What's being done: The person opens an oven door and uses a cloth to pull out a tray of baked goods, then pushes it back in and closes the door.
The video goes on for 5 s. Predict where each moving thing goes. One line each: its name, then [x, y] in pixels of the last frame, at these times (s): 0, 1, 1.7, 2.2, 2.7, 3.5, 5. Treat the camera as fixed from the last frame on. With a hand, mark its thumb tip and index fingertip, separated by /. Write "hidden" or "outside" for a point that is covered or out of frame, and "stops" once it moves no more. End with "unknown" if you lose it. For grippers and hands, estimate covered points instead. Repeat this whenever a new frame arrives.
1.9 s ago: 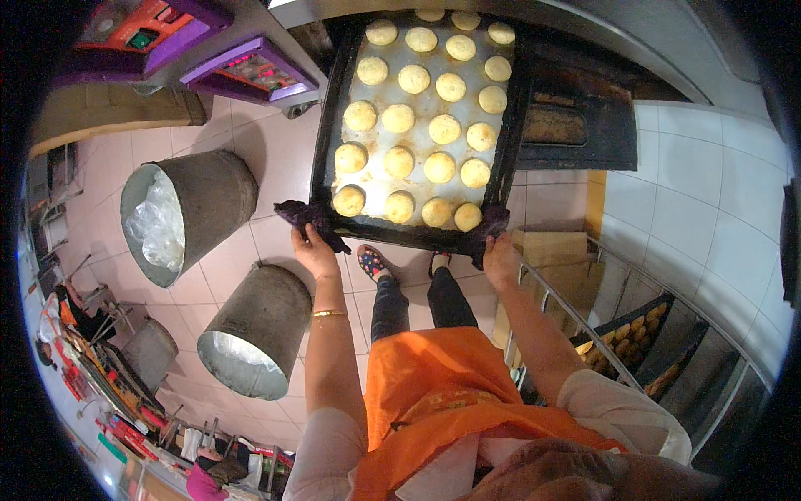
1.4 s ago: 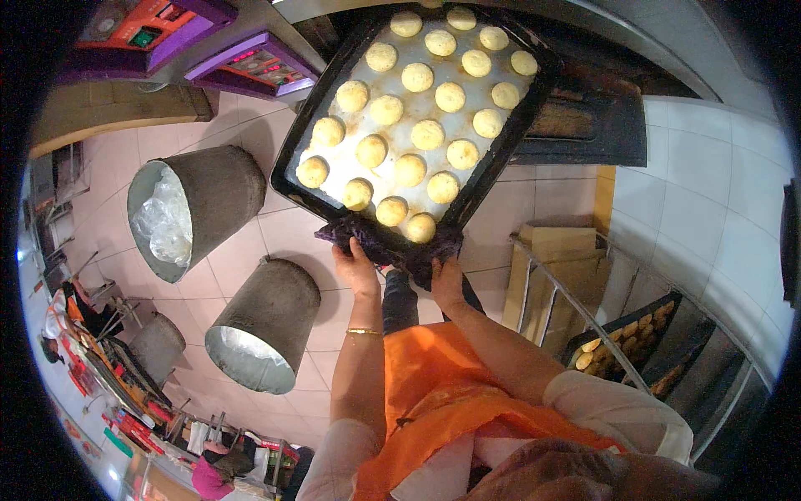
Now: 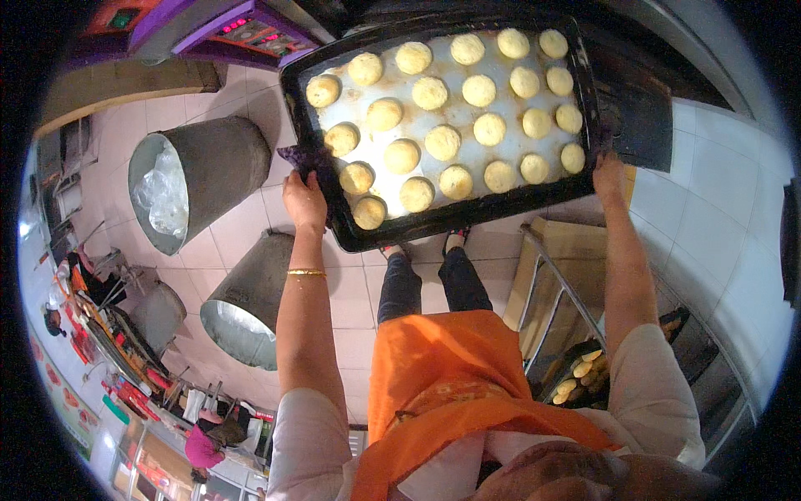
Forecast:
black baking tray of round pastries: [444, 125] [522, 107] [465, 2] outside hidden hidden hidden
black baking tray of round pastries: hidden hidden hidden hidden outside [621, 6] [590, 101]
dark purple cloth: [308, 163] [373, 255] [340, 289] [342, 288] [370, 275] [429, 273] [464, 257]
dark purple cloth: [605, 135] [542, 238] [479, 68] [467, 2] [544, 19] [600, 33] [655, 179]
left hand: [312, 173]/[305, 175] [376, 263]/[377, 262] [337, 294]/[339, 285] [341, 293]/[344, 285] [369, 280]/[374, 272] [399, 260]/[419, 250] [458, 260]/[464, 249]
right hand: [600, 154]/[607, 156] [538, 236]/[549, 236] [468, 62]/[480, 72] outside [543, 10]/[559, 14] [605, 34]/[613, 35] [651, 181]/[652, 187]

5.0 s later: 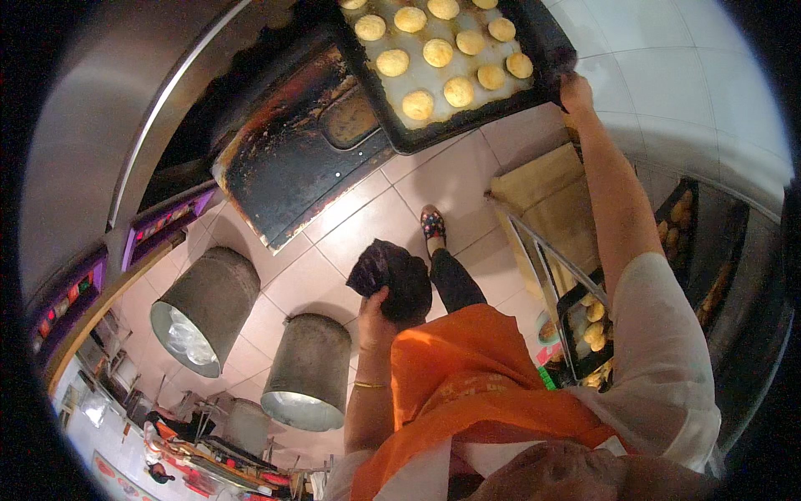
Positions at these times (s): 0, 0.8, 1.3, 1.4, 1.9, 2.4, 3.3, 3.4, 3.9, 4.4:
black baking tray of round pastries: [444, 50] [398, 73] [381, 94] [381, 94] [381, 95] [389, 101] [447, 84] [453, 80] [461, 69] [462, 64]
dark purple cloth: [392, 281] [374, 273] [319, 279] [316, 281] [324, 252] [335, 243] [374, 180] [376, 198] [397, 307] [395, 301]
dark purple cloth: [562, 70] [465, 173] [415, 205] [478, 156] [523, 43] [542, 84] [521, 206] [509, 207] [488, 172] [504, 172]
left hand: [383, 288]/[391, 272] [363, 278]/[369, 262] [310, 285]/[313, 270] [306, 285]/[308, 272] [320, 252]/[311, 242] [320, 245]/[318, 234] [358, 183]/[355, 172] [359, 203]/[358, 191] [393, 329]/[383, 314] [391, 326]/[382, 308]
right hand: [558, 75]/[566, 79] [461, 187]/[473, 182] [422, 197]/[431, 199] [485, 152]/[488, 155] [528, 52]/[538, 50] [547, 97]/[552, 90] [514, 204]/[521, 213] [507, 203]/[513, 210] [483, 175]/[488, 180] [504, 166]/[505, 170]

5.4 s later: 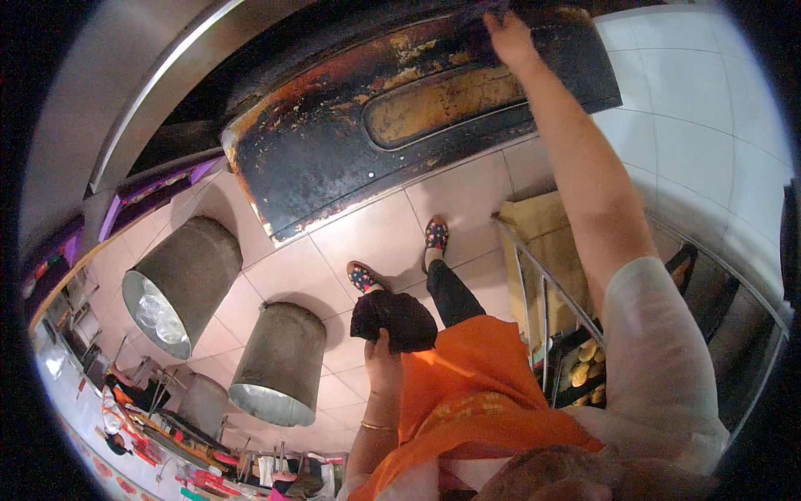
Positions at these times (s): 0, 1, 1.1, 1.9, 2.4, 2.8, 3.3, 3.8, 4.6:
dark purple cloth: [393, 321] [380, 321] [383, 321] [354, 301] [374, 337] [376, 340] [344, 379] [258, 434] outside
dark purple cloth: [482, 25] outside outside [356, 290] [369, 330] [370, 334] [336, 373] [273, 441] hidden
oven door with window and handle: [407, 119] [407, 119] [407, 119] [407, 119] [381, 130] [390, 133] [371, 44] [140, 372] [140, 372]
left hand: [383, 331]/[387, 319] [370, 332]/[371, 321] [373, 332]/[374, 323] [364, 311]/[362, 298] [363, 346]/[363, 326] [370, 353]/[367, 334] [335, 398]/[335, 367] [274, 455]/[262, 417] outside
right hand: [482, 19]/[495, 18] outside outside [382, 328]/[365, 307] [457, 146]/[435, 139] [439, 141]/[426, 138] [426, 28]/[408, 31] [322, 463]/[277, 444] unknown

